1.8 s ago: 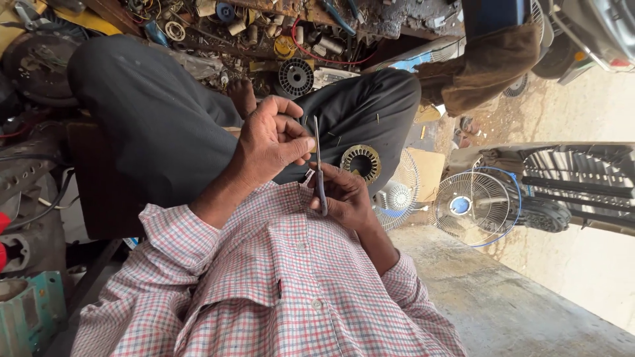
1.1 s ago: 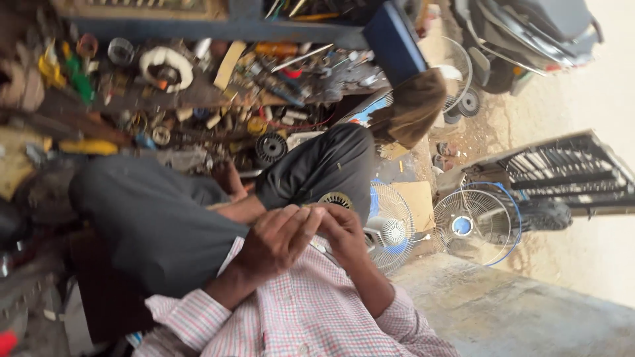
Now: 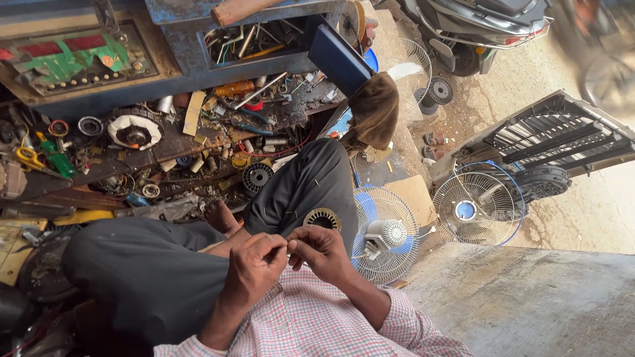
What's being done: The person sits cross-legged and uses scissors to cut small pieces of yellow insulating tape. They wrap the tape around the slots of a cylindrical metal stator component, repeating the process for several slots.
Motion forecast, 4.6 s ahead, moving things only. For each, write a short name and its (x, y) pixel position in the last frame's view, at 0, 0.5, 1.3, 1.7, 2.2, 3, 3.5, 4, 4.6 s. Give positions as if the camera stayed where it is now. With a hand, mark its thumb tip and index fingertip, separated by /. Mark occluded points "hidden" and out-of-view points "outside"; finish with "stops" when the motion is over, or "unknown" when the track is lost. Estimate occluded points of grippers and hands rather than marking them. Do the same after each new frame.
left hand: (285, 246)/(283, 242) (283, 240)/(282, 237) (281, 241)/(276, 240) (278, 243)/(276, 243) (271, 240)/(271, 241) (272, 246)/(271, 240) stops
right hand: (293, 242)/(288, 242) (294, 238)/(288, 238) (290, 238)/(290, 238) (290, 239)/(284, 240) (283, 250)/(282, 243) (283, 253)/(280, 251) (289, 248)/(285, 243) stops

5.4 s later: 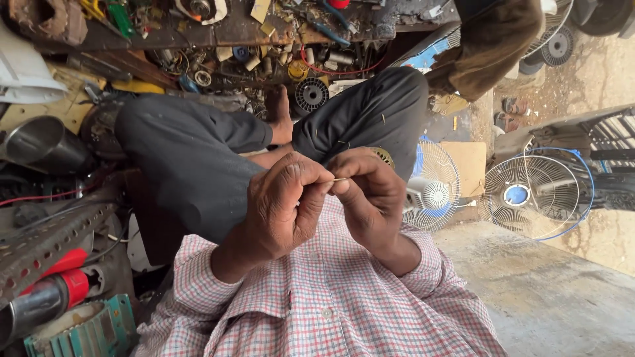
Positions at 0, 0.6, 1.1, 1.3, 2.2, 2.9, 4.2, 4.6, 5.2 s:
small yellow insulation piece: (336, 179) (327, 175) (332, 190) hidden hidden (334, 186) (328, 172) (323, 178) (328, 175)
left hand: (332, 180)/(324, 175) (320, 171)/(321, 173) (328, 188)/(327, 185) (346, 302)/(348, 299) outside (320, 201)/(310, 188) (317, 183)/(319, 176) (319, 181)/(315, 177) (323, 177)/(323, 167)
right hand: (337, 184)/(339, 175) (338, 178)/(333, 174) (341, 189)/(339, 186) (389, 289)/(381, 276) outside (349, 189)/(346, 186) (335, 174)/(335, 170) (325, 187)/(329, 175) (339, 193)/(354, 160)

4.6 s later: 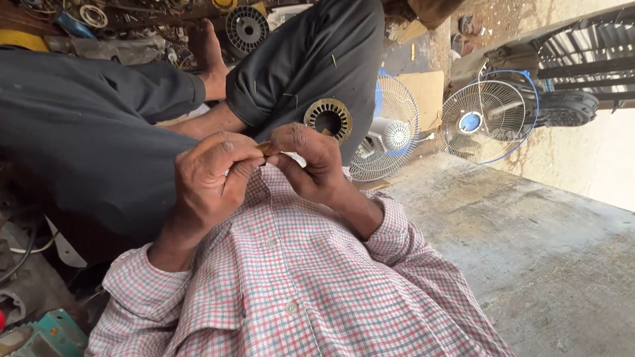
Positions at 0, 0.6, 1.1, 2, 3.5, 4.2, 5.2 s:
slotted cylindrical metal stator: (327, 121) (327, 121) (327, 125) (311, 145) (300, 136) (304, 139) (280, 117)
small yellow insulation piece: (265, 148) (272, 141) (269, 139) (289, 143) (279, 132) (282, 136) hidden
left hand: (260, 152)/(254, 148) (266, 143)/(263, 132) (267, 140)/(263, 132) (285, 146)/(281, 138) (272, 138)/(275, 126) (277, 139)/(275, 133) (282, 154)/(273, 122)
right hand: (270, 157)/(271, 143) (289, 158)/(300, 118) (318, 135)/(322, 94) (348, 132)/(304, 112) (331, 120)/(291, 100) (339, 125)/(295, 101) (316, 111)/(293, 90)

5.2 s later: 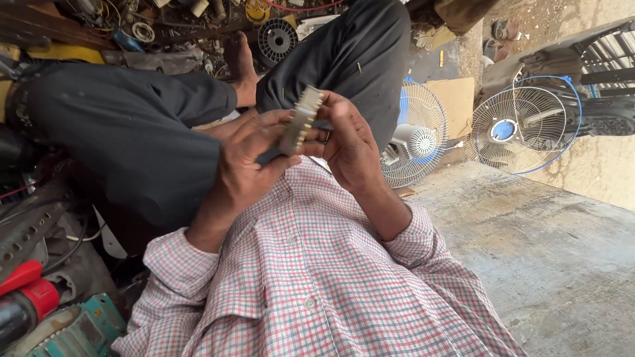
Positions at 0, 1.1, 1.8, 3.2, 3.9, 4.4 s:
grey-handled scissors: hidden hidden (342, 178) (277, 148) (312, 169) (301, 168)
slotted cylindrical metal stator: (302, 121) (336, 132) (397, 123) (354, 159) (353, 145) (351, 131)
small yellow insulation piece: hidden (308, 126) hidden (331, 152) hidden hidden
left hand: (303, 157)/(296, 127) (299, 129)/(294, 125) (314, 156)/(319, 154) (323, 152)/(320, 148) (322, 155)/(326, 130) (333, 176)/(320, 126)
right hand: (337, 116)/(316, 97) (326, 127)/(319, 96) (386, 121)/(392, 90) (350, 149)/(348, 126) (347, 137)/(344, 111) (346, 128)/(351, 100)

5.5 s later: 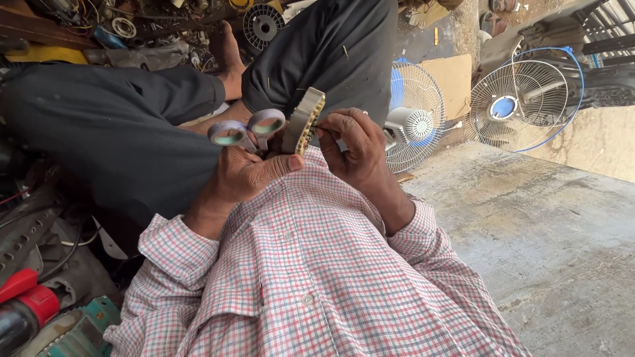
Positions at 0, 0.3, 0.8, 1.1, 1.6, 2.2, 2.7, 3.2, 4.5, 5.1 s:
grey-handled scissors: (248, 137) (252, 139) (261, 154) (289, 153) (300, 155) (259, 122) (373, 67) (322, 124) (343, 118) (362, 217)
slotted cylindrical metal stator: (304, 122) (310, 126) (307, 132) (341, 141) (338, 142) (328, 136) stops
small yellow insulation piece: (316, 128) hidden hidden hidden hidden (306, 140) (279, 125) (283, 125) (258, 130) hidden
left hand: (297, 163)/(296, 153) (303, 168)/(302, 155) (309, 175)/(307, 151) (313, 158)/(310, 130) (299, 134)/(296, 127) (293, 140)/(292, 132) (270, 126)/(273, 123) (274, 136)/(268, 131) (259, 132)/(252, 129) (259, 119)/(256, 111)
right hand: (317, 129)/(323, 122) (317, 130)/(322, 124) (336, 140)/(317, 121) (376, 130)/(324, 111) (361, 135)/(331, 111) (301, 160)/(308, 91) (368, 91)/(374, 63) (297, 128)/(300, 112) (317, 117)/(313, 104) (368, 224)/(342, 199)

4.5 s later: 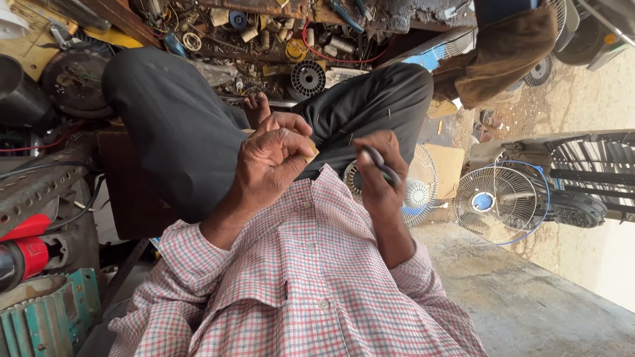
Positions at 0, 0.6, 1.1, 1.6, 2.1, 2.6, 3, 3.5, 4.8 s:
grey-handled scissors: (378, 166) (366, 257) (366, 255) (361, 187) (334, 182) (334, 178) (337, 177) (392, 148) (392, 147)
small yellow insulation piece: (312, 154) hidden hidden (330, 151) (333, 143) (335, 142) (339, 149) hidden (328, 160)
left hand: (311, 156)/(307, 152) (309, 147)/(309, 140) (313, 144)/(310, 137) (326, 150)/(318, 126) (330, 139)/(316, 115) (330, 139)/(316, 115) (332, 145)/(321, 123) (319, 133)/(312, 116) (322, 154)/(323, 154)
right hand: (357, 159)/(356, 147) (369, 266)/(353, 236) (372, 271)/(361, 239) (359, 234)/(348, 186) (329, 227)/(323, 173) (327, 220)/(324, 170) (327, 217)/(327, 166) (373, 177)/(391, 145) (338, 145)/(329, 150)

